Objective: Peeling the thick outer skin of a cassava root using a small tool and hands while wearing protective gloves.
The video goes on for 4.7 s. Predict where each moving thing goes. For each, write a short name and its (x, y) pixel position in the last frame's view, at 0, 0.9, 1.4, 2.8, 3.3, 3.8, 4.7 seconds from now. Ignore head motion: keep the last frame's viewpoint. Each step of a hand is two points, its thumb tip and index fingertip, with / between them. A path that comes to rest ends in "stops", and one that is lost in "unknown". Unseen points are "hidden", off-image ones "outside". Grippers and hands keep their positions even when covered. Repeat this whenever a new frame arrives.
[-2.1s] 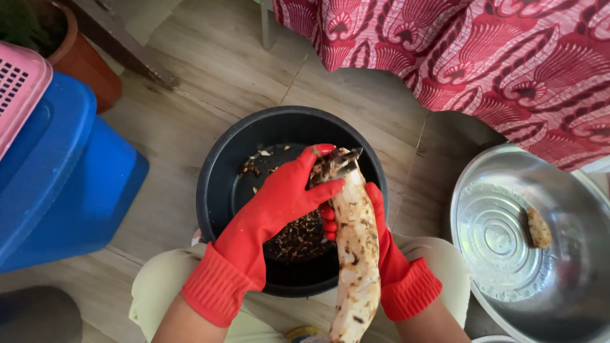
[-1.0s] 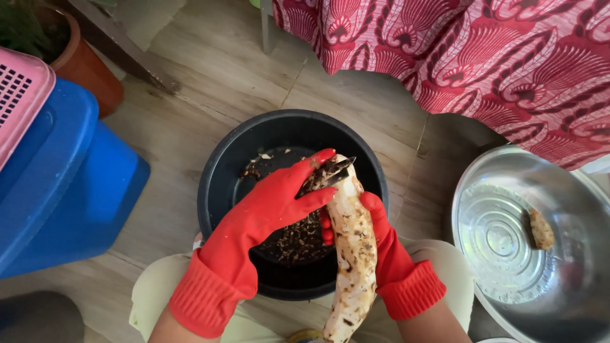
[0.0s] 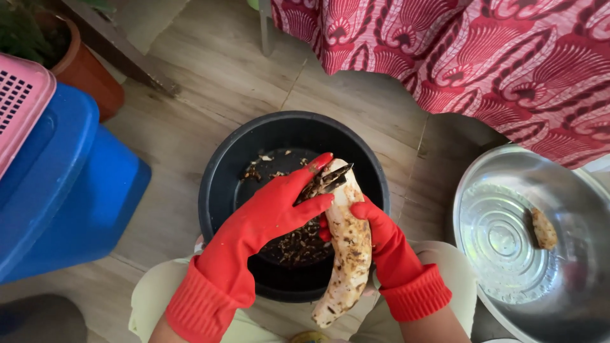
long peeled cassava root: (351, 244) (365, 249) (367, 248) (381, 279) (376, 273) (380, 279) (372, 281)
yellow-handled peeler: (320, 184) (332, 194) (336, 194) (340, 200) (348, 216) (347, 218) (342, 204)
left hand: (337, 199)/(333, 154) (353, 222)/(346, 156) (353, 217)/(342, 151) (351, 212)/(343, 190) (364, 234)/(347, 194) (365, 237)/(351, 195) (359, 216)/(349, 204)
right hand: (356, 211)/(337, 193) (375, 193)/(330, 195) (374, 177)/(333, 192) (391, 227)/(351, 232) (383, 215)/(346, 231) (385, 217)/(344, 234) (382, 228)/(345, 239)

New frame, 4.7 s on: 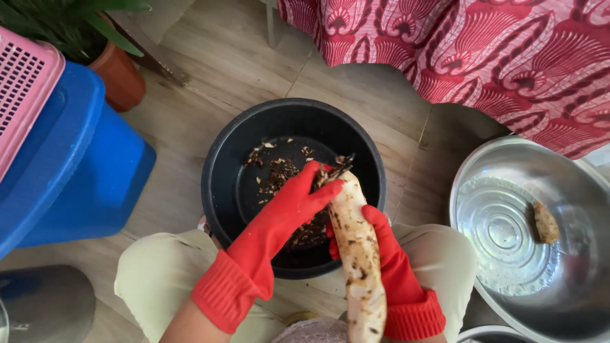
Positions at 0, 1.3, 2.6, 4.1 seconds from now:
long peeled cassava root: (360, 259) (379, 262) (376, 260) (394, 191)
yellow-handled peeler: (327, 175) (309, 194) (303, 209) (360, 233)
left hand: (341, 186)/(335, 178) (334, 190)/(329, 176) (317, 178)/(328, 199) (360, 254)/(369, 212)
right hand: (372, 208)/(336, 219) (333, 194)/(330, 186) (382, 207)/(348, 221) (427, 146)/(377, 137)

